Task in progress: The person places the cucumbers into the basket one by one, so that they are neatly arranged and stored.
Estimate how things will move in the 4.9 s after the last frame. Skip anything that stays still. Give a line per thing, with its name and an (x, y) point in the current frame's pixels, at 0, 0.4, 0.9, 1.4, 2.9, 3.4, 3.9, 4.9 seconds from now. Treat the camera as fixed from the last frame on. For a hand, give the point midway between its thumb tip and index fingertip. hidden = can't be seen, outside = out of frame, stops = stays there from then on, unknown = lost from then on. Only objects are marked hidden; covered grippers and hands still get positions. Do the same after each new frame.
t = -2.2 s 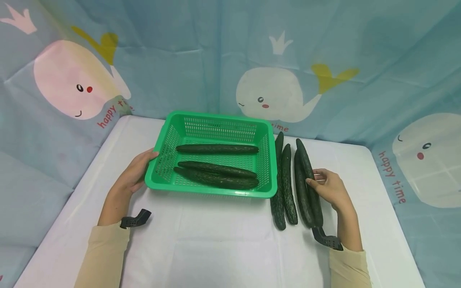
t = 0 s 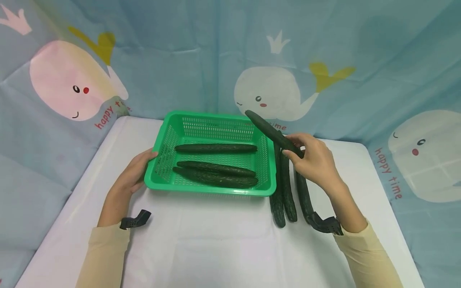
dark green cucumber: (280, 140) (261, 137) (231, 136) (215, 138) (217, 148) stops
right hand: (282, 146) (266, 143) (237, 139) (221, 140) (246, 147) (260, 150) (271, 155) (286, 167)

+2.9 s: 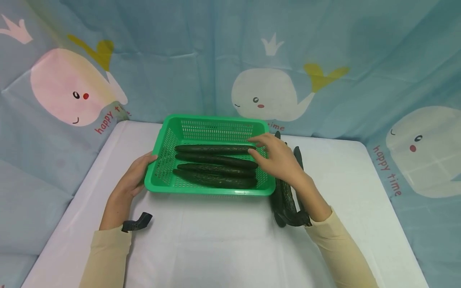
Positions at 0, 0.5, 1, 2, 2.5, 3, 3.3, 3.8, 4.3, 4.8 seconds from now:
dark green cucumber: (298, 160) (298, 160) (298, 160) (298, 160) (298, 160) (298, 160) (304, 185) (303, 185) (304, 186) (308, 180)
right hand: (244, 147) (258, 150) (269, 155) (284, 166) (291, 166) (294, 170) (296, 173) (296, 178) (299, 180) (302, 175)

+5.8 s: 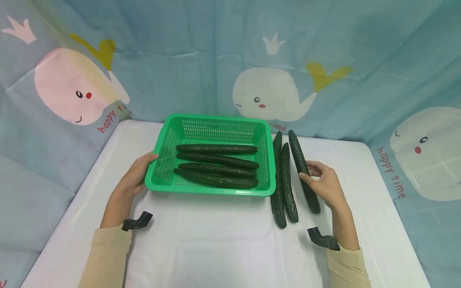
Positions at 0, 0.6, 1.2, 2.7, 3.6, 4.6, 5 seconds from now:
dark green cucumber: (304, 172) (296, 166) (284, 150) (246, 143) (219, 135) (221, 140) (221, 140)
right hand: (300, 169) (292, 166) (285, 156) (248, 145) (222, 135) (250, 137) (264, 142)

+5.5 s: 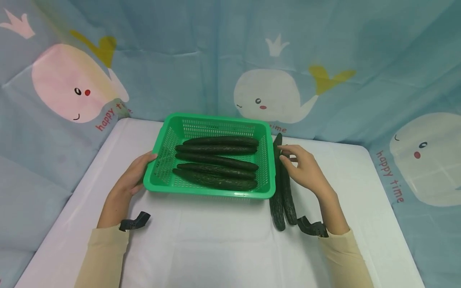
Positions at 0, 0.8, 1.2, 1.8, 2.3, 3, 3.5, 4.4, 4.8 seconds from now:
dark green cucumber: (285, 185) (285, 185) (285, 185) (290, 179) (292, 180) stops
right hand: (276, 153) (290, 162) (286, 168) (285, 170) (285, 170) (290, 173) (291, 176) stops

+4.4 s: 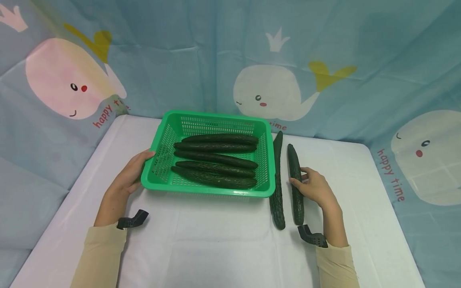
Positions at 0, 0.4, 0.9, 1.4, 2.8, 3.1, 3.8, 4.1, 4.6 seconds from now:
dark green cucumber: (296, 185) (296, 184) (296, 184) (297, 184) (299, 170) (298, 168) (297, 165) (297, 160) (290, 153)
right hand: (292, 175) (291, 177) (292, 178) (294, 177) (294, 168) (294, 167) (292, 163) (293, 160) (286, 155)

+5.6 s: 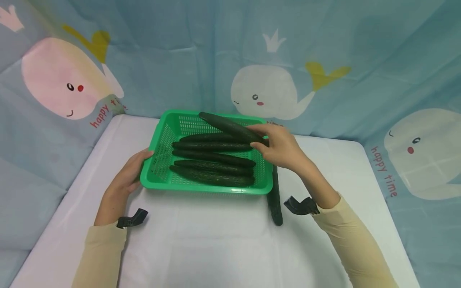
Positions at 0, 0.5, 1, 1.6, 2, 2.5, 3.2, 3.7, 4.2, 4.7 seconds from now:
dark green cucumber: (243, 133) (219, 132) (210, 138) (213, 148) stops
right hand: (245, 137) (224, 135) (213, 138) (210, 134) (223, 135) (238, 139) (256, 141) (266, 151) (275, 155) (275, 159)

